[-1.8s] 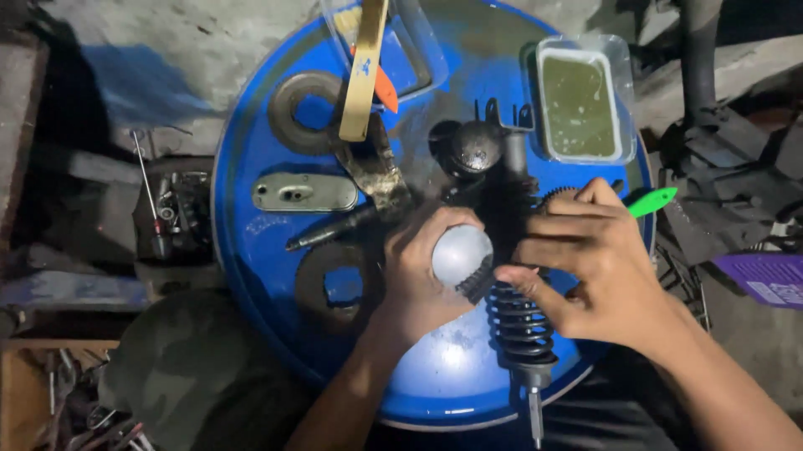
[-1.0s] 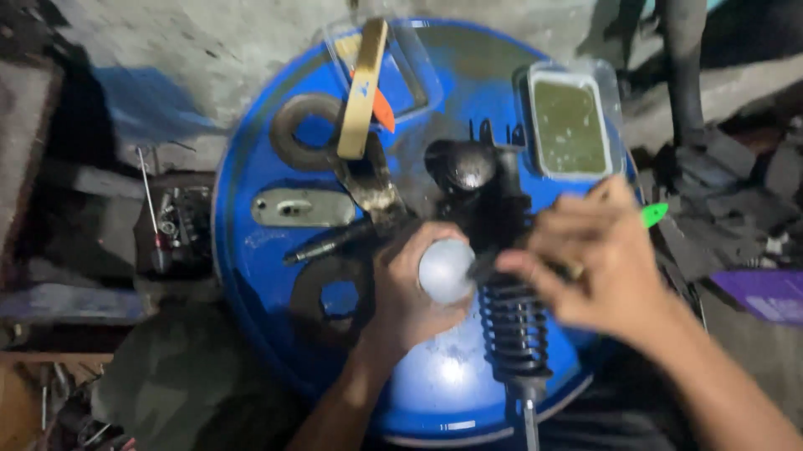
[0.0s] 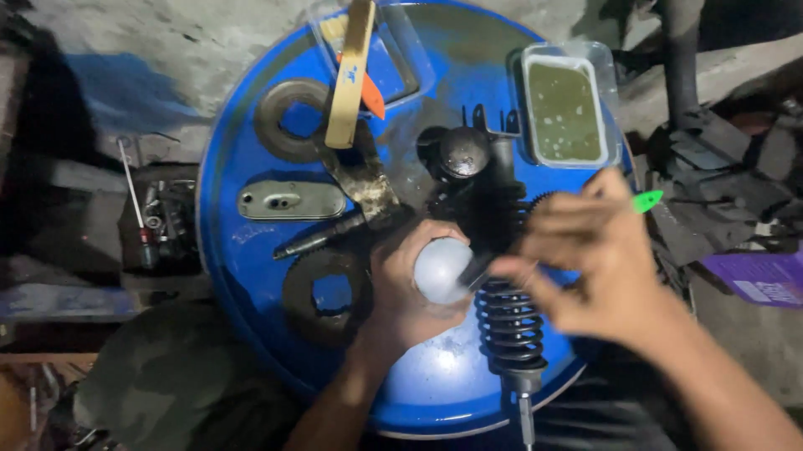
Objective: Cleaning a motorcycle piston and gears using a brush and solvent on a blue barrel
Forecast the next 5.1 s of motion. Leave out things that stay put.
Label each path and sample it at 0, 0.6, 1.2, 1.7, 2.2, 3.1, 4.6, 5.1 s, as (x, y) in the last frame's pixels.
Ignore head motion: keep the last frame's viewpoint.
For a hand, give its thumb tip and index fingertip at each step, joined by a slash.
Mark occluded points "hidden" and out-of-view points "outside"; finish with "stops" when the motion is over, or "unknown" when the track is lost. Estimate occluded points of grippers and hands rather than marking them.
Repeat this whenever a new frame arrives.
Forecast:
silver metal piston: (443, 269) (452, 282) (448, 281) (453, 286) (460, 284) (455, 287) (458, 288) (449, 283)
small black scrubbing brush: (489, 261) (502, 254) (480, 286) (500, 252) (493, 254) (486, 262) (468, 302) (528, 236)
left hand: (467, 283)/(462, 245) (487, 292)/(472, 258) (485, 296)/(457, 255) (487, 296)/(461, 251) (472, 303)/(460, 253) (469, 303)/(458, 258) (476, 310)/(458, 264) (488, 297)/(452, 254)
right hand: (491, 266)/(531, 280) (502, 257)/(537, 267) (480, 292)/(523, 308) (500, 252)/(548, 272) (492, 248)/(534, 261) (489, 260)/(522, 278) (463, 300)/(498, 310) (531, 226)/(546, 237)

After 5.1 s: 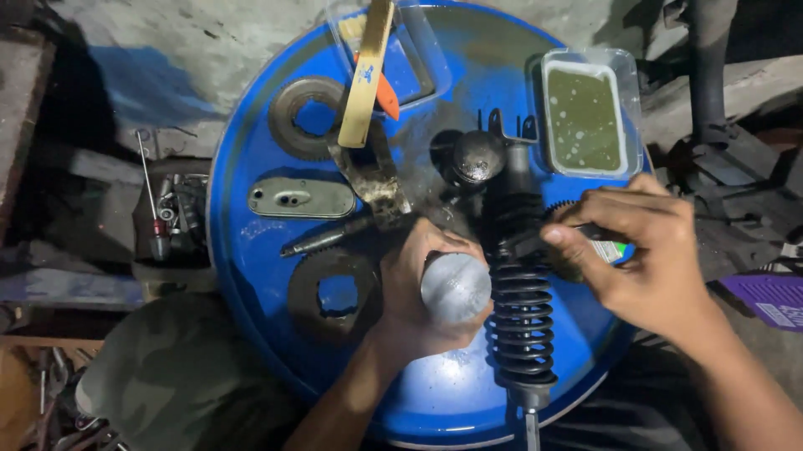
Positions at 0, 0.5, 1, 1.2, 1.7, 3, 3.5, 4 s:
silver metal piston: (455, 287) (458, 288) (472, 296) (471, 289) (463, 270) (446, 244) (447, 247) (446, 254)
small black scrubbing brush: (540, 239) (498, 282) (500, 280) (506, 257) (473, 305) (495, 236) (492, 242) (504, 232)
left hand: (497, 302)/(459, 257) (494, 298)/(455, 254) (488, 310)/(458, 266) (483, 306)/(456, 250) (467, 246)/(452, 245) (492, 257)/(475, 226) (497, 268)/(481, 243) (496, 276)/(465, 231)
right hand: (543, 230)/(559, 241) (499, 286)/(511, 292) (500, 273)/(528, 296) (511, 245)/(533, 264) (472, 300)/(501, 300) (500, 227)/(520, 245) (494, 234)/(512, 250) (508, 223)/(526, 243)

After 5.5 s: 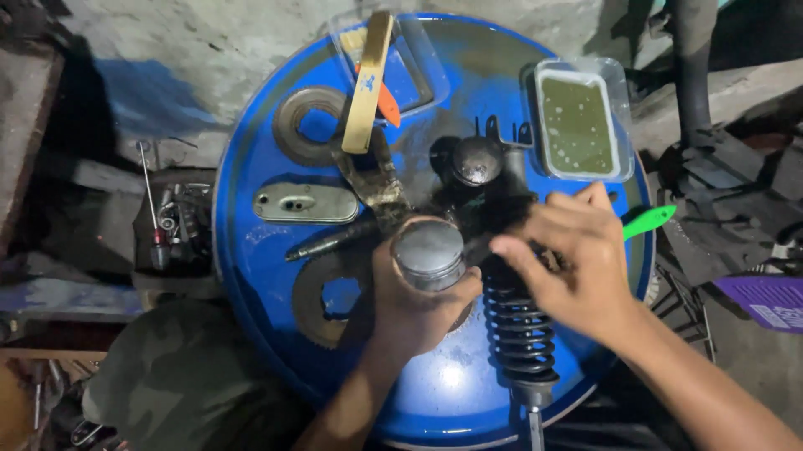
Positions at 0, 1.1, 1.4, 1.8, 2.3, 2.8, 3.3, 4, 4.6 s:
silver metal piston: (429, 254) (443, 257) (445, 256) (458, 265) (457, 294) (464, 292) (468, 288) (465, 291) (454, 303)
small black scrubbing brush: (487, 244) (476, 279) (479, 272) (483, 260) (503, 255) (479, 294) (503, 255) (504, 260) (464, 316)
left hand: (479, 278)/(461, 240) (498, 288)/(444, 219) (498, 289)/(441, 223) (502, 295)/(448, 224) (502, 290)/(452, 249) (513, 290)/(458, 249) (500, 284)/(458, 247) (503, 287)/(455, 253) (488, 284)/(449, 264)
right hand: (490, 245)/(510, 260) (482, 267)/(506, 275) (477, 270)/(507, 287) (487, 259)/(523, 280) (522, 203)/(557, 259) (504, 232)/(539, 286) (540, 197)/(552, 250) (522, 202)/(553, 257) (475, 261)/(510, 308)

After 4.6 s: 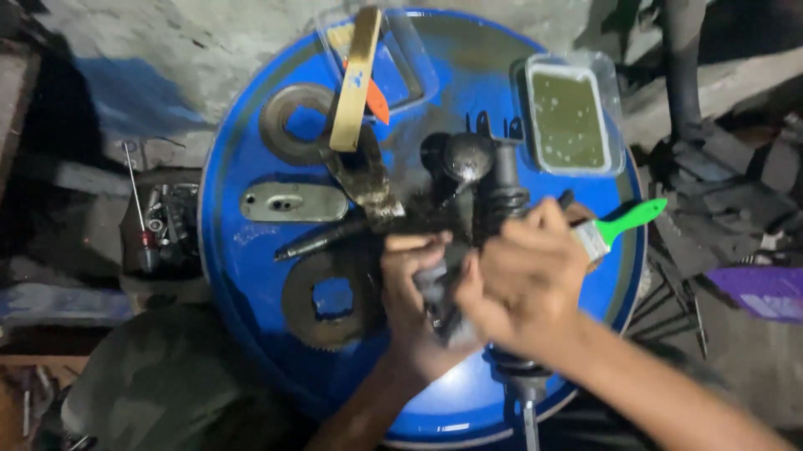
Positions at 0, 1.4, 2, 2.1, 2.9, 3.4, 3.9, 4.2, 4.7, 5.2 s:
silver metal piston: (445, 298) (456, 282) (444, 282) (444, 283) (425, 281) (444, 277) (471, 261) (455, 266) (475, 287) (467, 298)
small black scrubbing brush: (454, 312) (509, 211) (510, 210) (510, 211) (503, 274) (478, 301) (513, 257) (496, 244) (493, 261) (474, 285)
left hand: (479, 278)/(439, 259) (459, 287)/(442, 238) (478, 301)/(441, 246) (483, 304)/(437, 247) (398, 231)/(432, 241) (389, 227)/(457, 243) (461, 259)/(473, 219) (447, 252)/(442, 219) (445, 253)/(483, 242) (451, 256)/(465, 237)
right hand: (464, 255)/(501, 302) (527, 161)/(558, 219) (525, 161)/(562, 219) (524, 162)/(565, 222) (499, 314)/(501, 281) (472, 308)/(476, 280) (527, 283)/(506, 243) (502, 239)/(518, 251) (503, 213)/(525, 245) (476, 227)/(518, 262)

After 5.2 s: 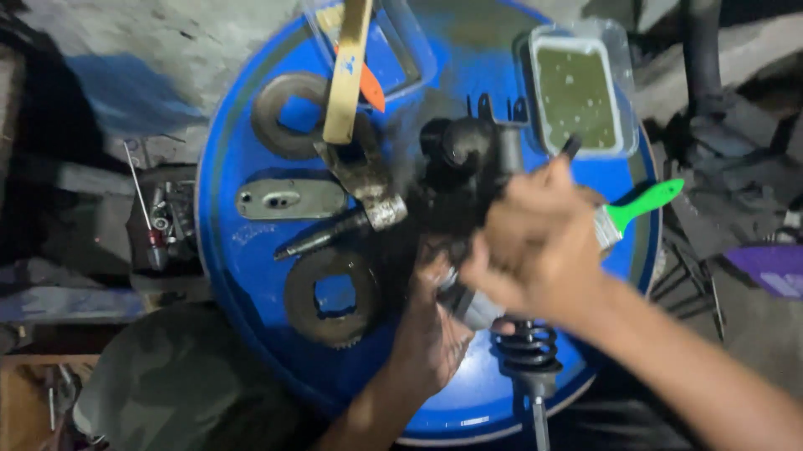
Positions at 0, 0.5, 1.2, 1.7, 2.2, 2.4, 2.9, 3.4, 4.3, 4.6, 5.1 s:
silver metal piston: (467, 297) (453, 285) (460, 296) (450, 288) (452, 292) (450, 288) (451, 289) (450, 292) (453, 287) (455, 289) (456, 293)
small black scrubbing brush: (472, 286) (469, 327) (475, 316) (460, 338) (470, 312) (467, 324) (468, 305) (482, 270) (469, 295) (477, 269) (482, 289)
left hand: (450, 254)/(466, 234) (451, 267)/(450, 256) (448, 267)/(455, 261) (452, 273)/(449, 272) (445, 267)/(436, 263) (448, 266)/(443, 256) (441, 267)/(438, 259) (436, 266)/(435, 258) (442, 264)/(442, 254) (443, 266)/(444, 260) (444, 265)/(444, 263)
right hand: (473, 226)/(518, 261) (481, 266)/(524, 301) (484, 253)/(529, 281) (468, 280)/(508, 316) (490, 260)/(530, 286) (473, 261)/(520, 298) (481, 245)/(517, 286) (499, 213)/(533, 253) (489, 241)/(519, 271) (490, 204)/(541, 255) (498, 229)/(535, 267)

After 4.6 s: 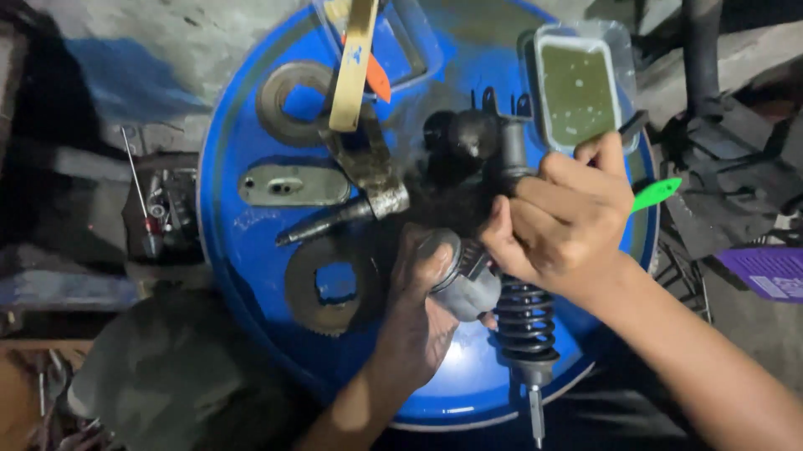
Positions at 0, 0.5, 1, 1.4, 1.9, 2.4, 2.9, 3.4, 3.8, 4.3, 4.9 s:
silver metal piston: (459, 276) (460, 280) (458, 284) (461, 283) (465, 279) (450, 260) (442, 247) (450, 249) (457, 267) (457, 274) (452, 230)
small black scrubbing brush: (484, 254) (488, 275) (490, 267) (601, 117) (604, 128) (624, 110) (474, 284) (600, 145) (602, 131) (591, 130) (594, 128)
left hand: (448, 252)/(449, 247) (449, 252)/(449, 250) (450, 252)/(467, 247) (450, 244)/(472, 242) (494, 278)/(471, 238) (492, 294)/(449, 229) (490, 283)/(436, 220) (466, 286)/(444, 203) (435, 256)/(460, 233) (435, 263)/(476, 245) (437, 214)/(475, 216)
right hand: (501, 189)/(548, 242) (506, 216)/(540, 255) (511, 212)/(534, 248) (616, 102)/(627, 112) (619, 135)/(603, 117) (637, 113)/(643, 100) (482, 278)/(486, 293) (598, 143)/(598, 144) (615, 142)/(603, 130) (606, 141)/(602, 123) (604, 140)/(597, 121)

